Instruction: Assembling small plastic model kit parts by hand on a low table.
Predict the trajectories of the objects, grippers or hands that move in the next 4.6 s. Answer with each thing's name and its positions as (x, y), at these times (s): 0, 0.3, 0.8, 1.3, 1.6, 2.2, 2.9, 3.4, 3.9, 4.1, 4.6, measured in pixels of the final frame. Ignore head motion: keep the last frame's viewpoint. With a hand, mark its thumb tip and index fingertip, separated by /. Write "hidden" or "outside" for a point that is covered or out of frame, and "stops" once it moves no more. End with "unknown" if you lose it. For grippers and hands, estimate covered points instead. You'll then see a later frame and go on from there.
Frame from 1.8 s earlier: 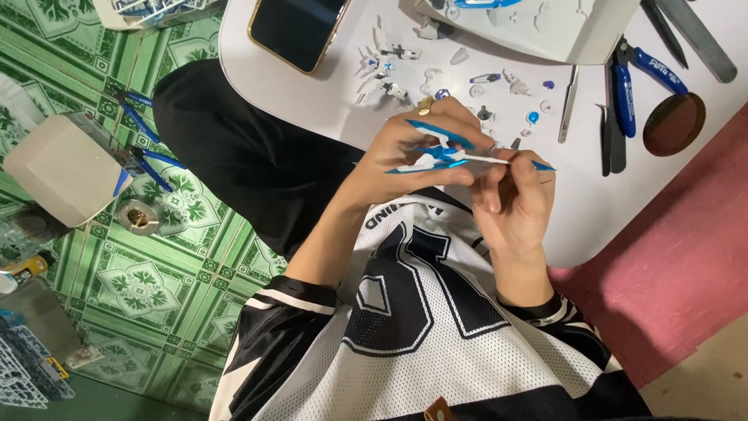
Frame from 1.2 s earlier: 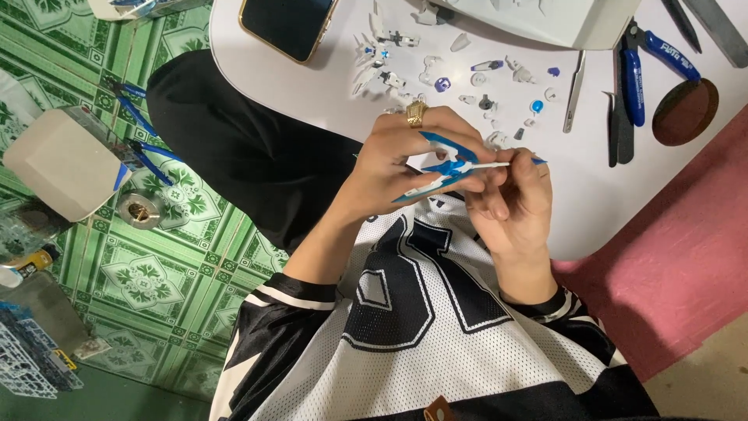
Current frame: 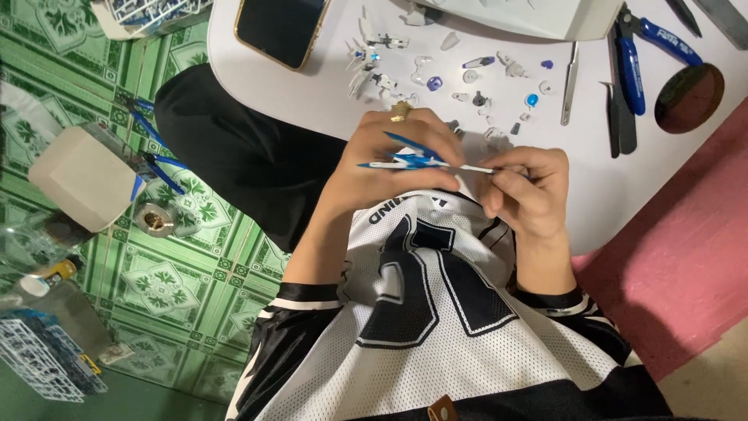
blue and white model spear with forked head: (449, 166) (463, 142) (460, 130) (403, 124) (360, 91) outside (265, 37) stops
blue and white forked spearhead piece: outside outside outside outside outside outside (488, 147) (481, 167) (485, 169) (488, 168) (491, 163)
left hand: (462, 192)/(456, 169) (457, 162)/(449, 129) (449, 159)/(444, 117) (395, 124)/(399, 106) (359, 81)/(346, 51) outside (495, 151)/(481, 160) (477, 142)/(473, 177) (486, 161)/(473, 181) (482, 161)/(475, 183) (480, 162)/(481, 177)
right hand: (496, 174)/(486, 164) (518, 171)/(513, 122) (499, 135)/(515, 113) (440, 161)/(442, 132) outside outside (496, 161)/(501, 148) (492, 150)/(498, 173) (497, 150)/(502, 169) (502, 152)/(506, 171) (513, 149)/(504, 155)

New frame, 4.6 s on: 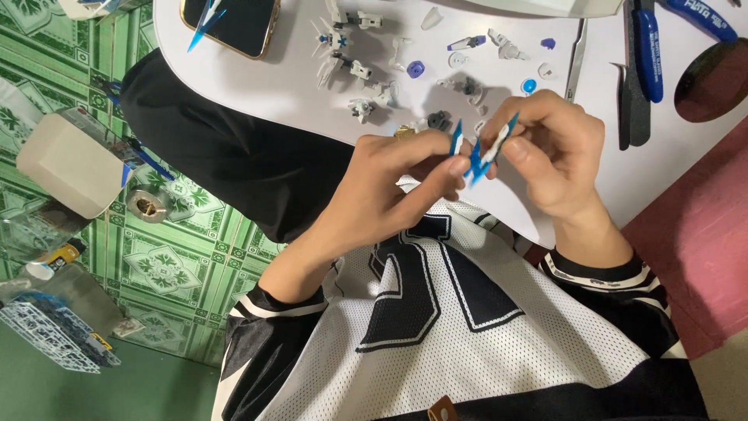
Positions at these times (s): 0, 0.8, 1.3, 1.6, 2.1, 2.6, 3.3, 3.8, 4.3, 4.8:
blue and white forked spearhead piece: (480, 154) (483, 159) (485, 175) (478, 173) (587, 279) (520, 224) (408, 132) (347, 146) (341, 158) (323, 160)
left hand: (462, 160)/(465, 176) (457, 167)/(484, 153) (471, 172)/(483, 156) (464, 179)/(474, 155) (579, 276)/(598, 270) (636, 334)/(651, 335) (386, 139)/(387, 121) (322, 149)/(322, 134) (319, 159)/(321, 143) (310, 166)/(311, 148)
right hand: (507, 137)/(498, 141) (502, 152)/(501, 155) (498, 165)/(477, 173) (501, 138)/(506, 118) (599, 275)/(621, 261) unknown

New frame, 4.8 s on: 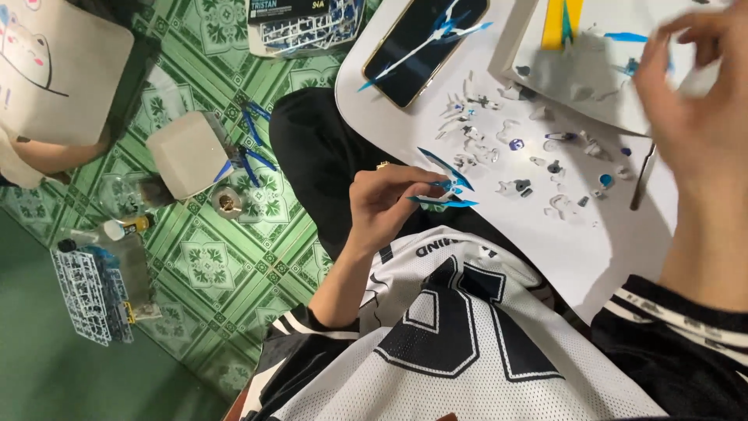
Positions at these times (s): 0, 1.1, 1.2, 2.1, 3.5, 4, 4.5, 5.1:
blue and white forked spearhead piece: (450, 187) (466, 184) (465, 183) (483, 134) (523, 160) (514, 161) (506, 160) (512, 166)
white spear shaft with blue tip: hidden (511, 190) (510, 189) (557, 146) hidden hidden (554, 188) (557, 191)
left hand: (423, 193)/(430, 180) (425, 191)/(441, 174) (415, 205)/(441, 166) (478, 159)/(481, 139) (506, 163)/(521, 151) (503, 170)/(516, 155) (497, 166)/(506, 151) (493, 164)/(510, 153)
right hand: (648, 51)/(659, 37) (529, 189)/(530, 186) (526, 188)/(527, 184) (566, 164)/(562, 139) (534, 163)/(544, 176) (521, 166)/(521, 177) (517, 176)/(515, 166) (519, 181)/(530, 170)

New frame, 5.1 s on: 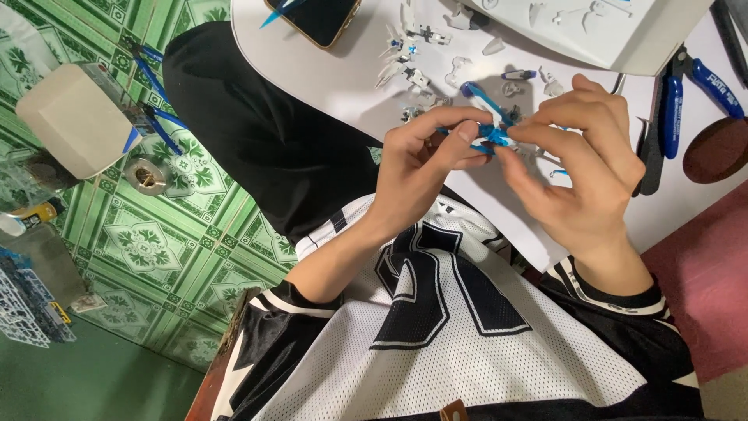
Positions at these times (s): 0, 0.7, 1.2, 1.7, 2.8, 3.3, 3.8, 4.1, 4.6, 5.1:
blue and white forked spearhead piece: (491, 131) (497, 134) (507, 181) (507, 196) (518, 173) stops
white spear shaft with blue tip: (543, 159) (548, 157) hidden hidden (523, 203) (542, 221) (539, 210) hidden hidden hidden
left hand: (469, 132)/(488, 115) (487, 151)/(494, 128) (490, 188)/(503, 172) (497, 195)/(500, 181) (504, 205)/(514, 163) (512, 181)/(528, 156) (509, 185)/(522, 159) (508, 182)/(518, 156) (506, 181)/(517, 160) (507, 180)/(516, 163)
right hand: (498, 147)/(512, 135) (501, 154)/(515, 140) (504, 186)/(518, 162) (505, 197)/(516, 178) (517, 193)/(521, 171) (541, 188)/(522, 150) (519, 189)/(541, 156) (513, 186)/(527, 170) (512, 191)/(531, 170) (518, 193)/(530, 171)

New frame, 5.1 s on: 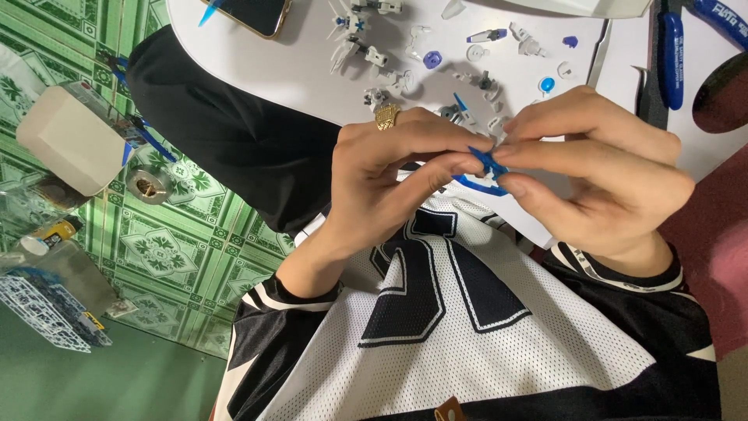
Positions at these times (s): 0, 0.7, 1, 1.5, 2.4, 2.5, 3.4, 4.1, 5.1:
blue and white forked spearhead piece: (487, 166) (489, 179) (488, 184) (492, 175) (477, 179) (479, 184) (438, 153) (434, 139) (444, 139)
white spear shaft with blue tip: hidden (539, 182) (549, 189) hidden hidden hidden hidden hidden (496, 198)
left hand: (475, 171)/(480, 150) (481, 193)/(479, 170) (477, 195)/(479, 177) (441, 212)/(479, 174) (472, 189)/(470, 167) (475, 191)/(473, 176) (442, 153)/(441, 149) (445, 153)/(438, 147) (438, 149)/(445, 163)
right hand: (495, 180)/(504, 155) (487, 191)/(510, 168) (486, 195)/(511, 174) (487, 189)/(518, 171) (479, 187)/(491, 168) (479, 190)/(491, 171) (456, 182)/(475, 187) (462, 165)/(457, 181) (475, 167)/(472, 159)

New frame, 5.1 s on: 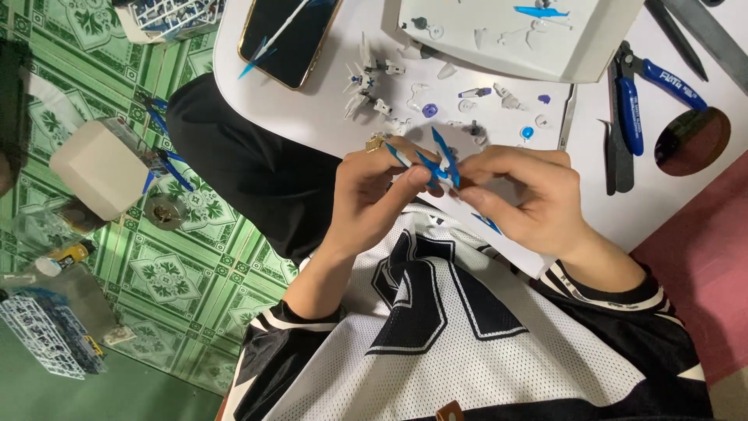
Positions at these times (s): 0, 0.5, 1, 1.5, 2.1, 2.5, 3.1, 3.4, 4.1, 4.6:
blue and white forked spearhead piece: (435, 165) (434, 171) (402, 153) (413, 153) (421, 166) (420, 190) (411, 195) (411, 195) (412, 202) (412, 205)
white spear shaft with blue tip: (479, 214) (486, 213) (483, 192) (476, 184) (488, 181) (492, 198) stops
left hand: (430, 172)/(436, 184) (431, 179)/(439, 188) (392, 164)/(406, 157) (410, 175)/(413, 167) (416, 179)/(409, 165) (427, 241)/(437, 168) (420, 232)/(427, 185) (424, 235)/(425, 182) (405, 234)/(417, 189) (395, 232)/(408, 199)
right hand: (462, 189)/(459, 183) (483, 183)/(481, 193) (482, 207)/(478, 192) (481, 199)/(473, 168) (480, 190)/(472, 176) (482, 207)/(476, 196) (480, 210)/(473, 198) (480, 211)/(471, 200) (488, 213)/(478, 201) (486, 212)/(479, 200)

